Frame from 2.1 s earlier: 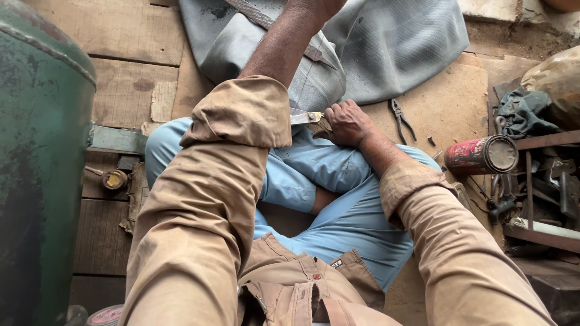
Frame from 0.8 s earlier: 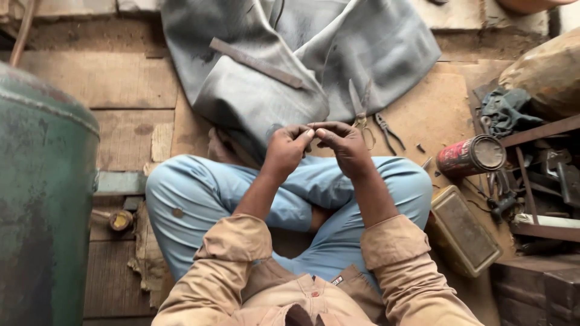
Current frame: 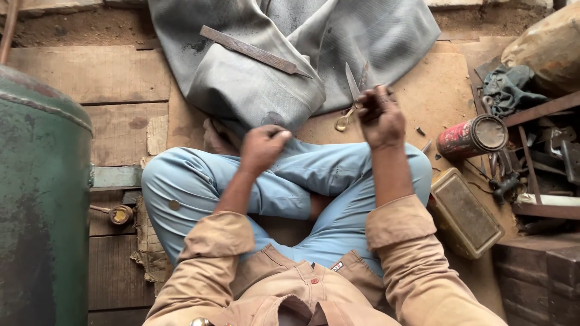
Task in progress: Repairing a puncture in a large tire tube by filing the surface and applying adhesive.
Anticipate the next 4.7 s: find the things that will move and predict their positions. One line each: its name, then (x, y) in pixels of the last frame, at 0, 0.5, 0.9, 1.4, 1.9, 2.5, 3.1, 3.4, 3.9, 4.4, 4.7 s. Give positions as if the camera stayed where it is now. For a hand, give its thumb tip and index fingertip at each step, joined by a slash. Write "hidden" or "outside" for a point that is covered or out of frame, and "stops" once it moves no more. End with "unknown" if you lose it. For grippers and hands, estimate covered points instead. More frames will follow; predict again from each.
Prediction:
thin needle: (373, 93) (378, 94) hidden hidden hidden (308, 124) stops
small tan scrap of thread: (359, 104) (366, 104) (365, 96) (365, 98) hidden hidden (314, 123) stops
left hand: (289, 133)/(290, 135) (263, 131)/(261, 121) (375, 251)/(392, 200) (396, 245)/(415, 194) (328, 155)/(341, 130) (308, 129)/(307, 125) stops
right hand: (378, 87)/(370, 91) (393, 89)/(389, 87) (381, 79)/(379, 78) (381, 80)/(379, 78) (340, 114)/(340, 108) (316, 125)/(316, 119) (320, 120)/(318, 124) (320, 120)/(317, 125) (318, 123)/(316, 124) (320, 119)/(316, 129) (317, 121)/(315, 121)

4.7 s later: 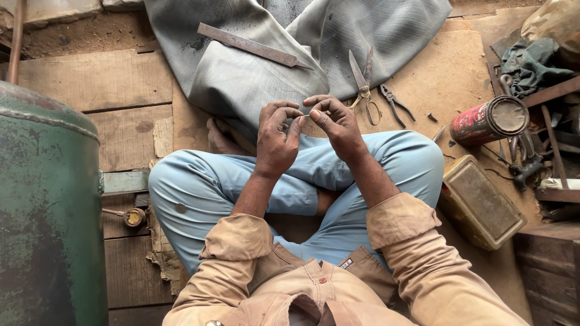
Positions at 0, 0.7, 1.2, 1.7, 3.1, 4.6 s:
thin needle: (305, 115) (302, 112) (299, 116) (298, 116) (296, 119) (214, 74)
small tan scrap of thread: (308, 117) (303, 112) (302, 114) (300, 115) (301, 120) (225, 73)
left hand: (303, 120)/(302, 121) (300, 118)/(300, 116) (296, 119)/(297, 117) (295, 118)/(296, 117) (296, 119)/(298, 119) (222, 79)/(226, 78)
right hand: (313, 114)/(312, 114) (311, 111)/(305, 114) (306, 116)/(303, 118) (305, 118)/(304, 116) (305, 116)/(303, 120) (301, 154)/(303, 148)

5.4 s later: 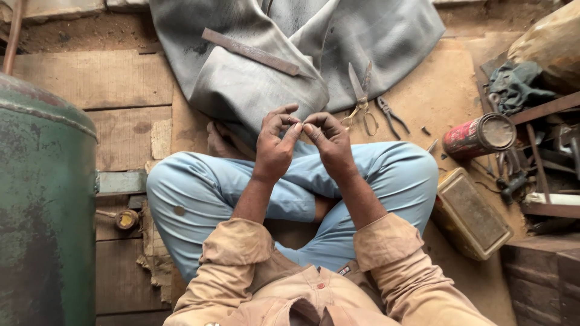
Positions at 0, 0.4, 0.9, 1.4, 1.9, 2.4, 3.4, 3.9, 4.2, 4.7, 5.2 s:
left hand: (299, 126)/(299, 123) (304, 127)/(304, 126) (306, 128)/(307, 126) (311, 131)/(312, 128) (308, 130)/(308, 128) (309, 130)/(309, 128) (310, 129)/(308, 129) (309, 129)/(308, 128) (308, 129)/(307, 128) (306, 128)/(305, 127) (303, 126)/(303, 125)
right hand: (307, 127)/(306, 123) (311, 123)/(305, 127) (313, 124)/(307, 131) (319, 124)/(313, 130) (318, 126)/(314, 133) (318, 124)/(314, 132) (316, 123)/(316, 128) (315, 123)/(316, 128) (316, 122)/(316, 126) (314, 124)/(316, 125) (311, 127)/(313, 126)

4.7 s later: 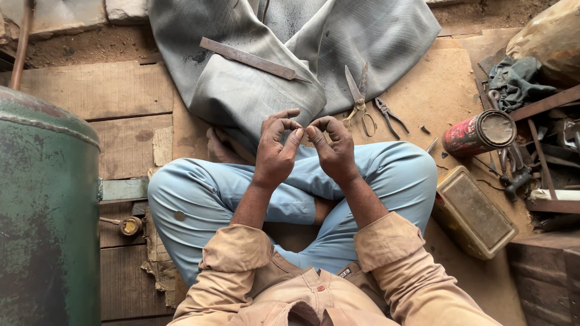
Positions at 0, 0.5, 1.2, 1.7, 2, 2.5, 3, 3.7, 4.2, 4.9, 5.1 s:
left hand: (302, 132)/(301, 131) (299, 130)/(299, 129) (299, 132)/(300, 131) (300, 132)/(301, 131) (301, 132)/(301, 131) (299, 131)/(299, 130) (299, 132)/(300, 131) (267, 118)/(272, 117) (256, 118)/(261, 113) (295, 134)/(294, 132) (297, 135)/(296, 132)
right hand: (310, 128)/(311, 129) (306, 131)/(309, 130) (307, 131)/(310, 130) (310, 129)/(310, 130) (313, 128)/(311, 134) (311, 129)/(308, 135) (310, 131)/(306, 135) (285, 156)/(287, 153) (303, 132)/(302, 124) (309, 131)/(304, 134) (310, 129)/(306, 138)

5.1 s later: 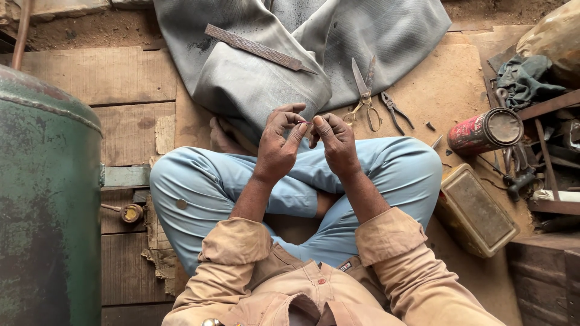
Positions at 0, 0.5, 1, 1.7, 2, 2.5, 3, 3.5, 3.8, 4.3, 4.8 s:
left hand: (305, 125)/(304, 123) (305, 126)/(305, 124) (305, 125)/(304, 126) (306, 128)/(303, 129) (306, 129)/(304, 130) (307, 131)/(303, 133) (304, 132)/(304, 134) (288, 122)/(292, 125) (278, 117)/(282, 118) (298, 130)/(299, 130) (303, 135)/(301, 136)
right hand: (318, 120)/(313, 129) (316, 121)/(312, 127) (316, 120)/(311, 127) (315, 121)/(311, 129) (315, 124)/(313, 129) (315, 125)/(313, 127) (316, 123)/(314, 130) (297, 143)/(298, 142) (310, 138)/(305, 132) (309, 129)/(310, 124) (316, 127)/(314, 131)

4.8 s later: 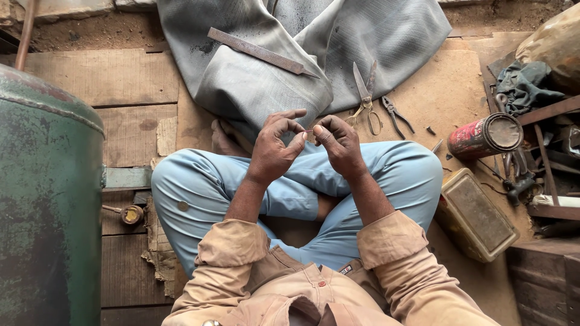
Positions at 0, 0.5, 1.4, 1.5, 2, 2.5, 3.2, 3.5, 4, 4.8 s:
thin needle: (308, 131) (309, 132) (310, 132) (310, 133) (284, 123) (260, 114) (259, 120) (258, 122) (257, 125) (280, 131)
left hand: (305, 136)/(302, 136) (305, 136)/(302, 137) (305, 135)/(303, 137) (305, 134)/(303, 137) (272, 115)/(272, 120) (253, 119)/(252, 121) (246, 127)/(252, 132) (280, 120)/(281, 119) (258, 127)/(256, 128) (274, 133)/(275, 134)
right hand: (317, 128)/(315, 131) (317, 124)/(316, 135) (317, 124)/(317, 138) (317, 124)/(317, 138) (330, 118)/(324, 130) (196, 189)/(187, 184) (224, 139)/(216, 134) (488, 129)/(489, 123) (544, 281)/(544, 281) (538, 285)/(541, 282)

